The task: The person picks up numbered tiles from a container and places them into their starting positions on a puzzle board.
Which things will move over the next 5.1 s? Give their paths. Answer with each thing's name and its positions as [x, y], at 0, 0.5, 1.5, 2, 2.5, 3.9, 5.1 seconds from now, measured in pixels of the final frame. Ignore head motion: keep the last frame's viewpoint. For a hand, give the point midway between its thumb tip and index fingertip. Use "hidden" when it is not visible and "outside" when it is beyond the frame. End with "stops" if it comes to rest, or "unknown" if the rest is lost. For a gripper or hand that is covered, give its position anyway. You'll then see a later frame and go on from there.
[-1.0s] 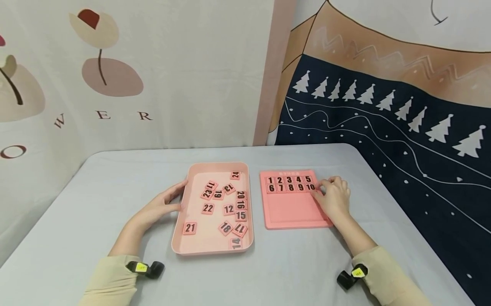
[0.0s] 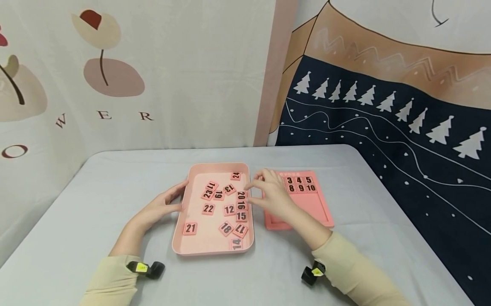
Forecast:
pink number 11 tile: [212, 186] [212, 186] [213, 185] [214, 183] [228, 184] [275, 200] [275, 199]
right hand: [239, 195] [212, 186] [208, 187] [209, 186] [225, 185] [271, 201] [267, 202]

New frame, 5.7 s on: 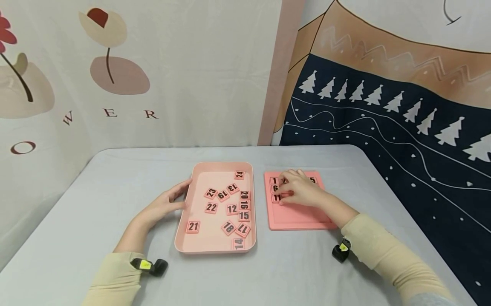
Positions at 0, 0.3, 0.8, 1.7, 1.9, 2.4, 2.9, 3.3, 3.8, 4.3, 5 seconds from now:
pink number 12 tile: [232, 209] [232, 209] [232, 209] [232, 209] [232, 209] [234, 205] [260, 191] [280, 193] [289, 197] stops
right hand: [270, 201] [268, 197] [247, 199] [226, 210] [226, 211] [226, 207] [254, 193] [274, 194] [284, 198] stops

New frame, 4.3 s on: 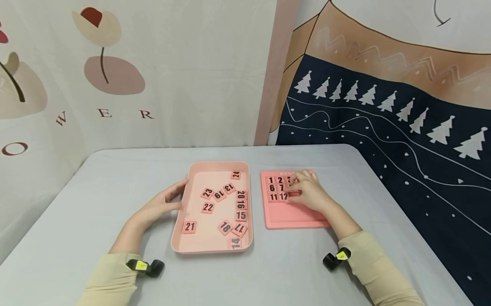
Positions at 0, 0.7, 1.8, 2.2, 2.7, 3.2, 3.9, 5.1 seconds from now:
pink number 13 tile: [229, 188] [229, 188] [229, 188] [229, 188] [229, 188] [229, 188] [231, 188] [246, 178]
right hand: [278, 197] [280, 193] [248, 199] [231, 193] [224, 185] [222, 185] [222, 187] [243, 181]

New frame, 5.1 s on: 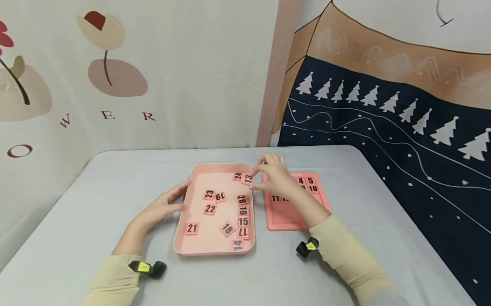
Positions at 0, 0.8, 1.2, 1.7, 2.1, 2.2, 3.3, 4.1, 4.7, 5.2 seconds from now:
pink number 13 tile: [248, 179] [297, 186] [299, 195] [297, 198] stops
pink number 14 tile: [237, 245] [237, 245] [237, 245] [237, 245] [237, 245] [237, 245] [237, 245] [237, 245] [236, 235] [266, 211]
right hand: [244, 182] [291, 192] [293, 202] [291, 204] [292, 202] [291, 199] [236, 218] [230, 244] [231, 234] [260, 214]

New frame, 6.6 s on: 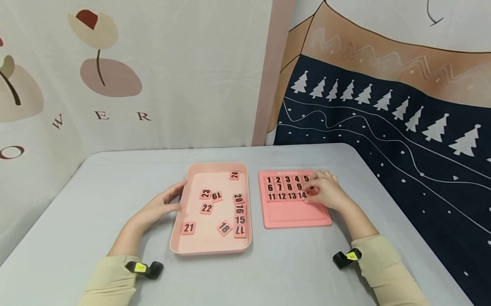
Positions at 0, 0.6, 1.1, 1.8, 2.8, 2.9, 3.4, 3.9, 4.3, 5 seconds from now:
pink number 15 tile: [240, 219] [240, 219] [240, 219] [240, 220] [240, 220] [240, 220] [240, 220] [242, 206] [275, 196] [313, 194]
right hand: [297, 197] [290, 194] [258, 202] [232, 220] [233, 224] [233, 224] [232, 224] [235, 210] [268, 198] [307, 195]

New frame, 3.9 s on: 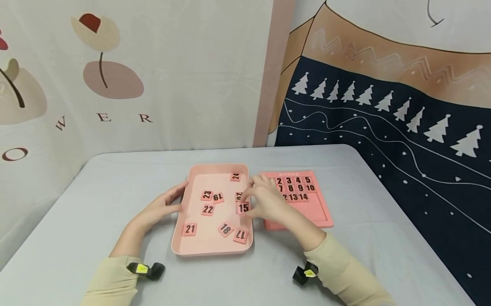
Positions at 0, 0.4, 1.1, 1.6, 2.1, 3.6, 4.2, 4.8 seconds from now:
pink number 15 tile: [243, 207] [276, 197] [314, 195] stops
pink number 16 tile: [241, 210] [241, 210] [241, 210] [241, 210] [241, 210] [241, 208] [239, 208] [245, 197]
right hand: [236, 211] [269, 199] [308, 197] [307, 197] [304, 194] [235, 210] [236, 210] [239, 199]

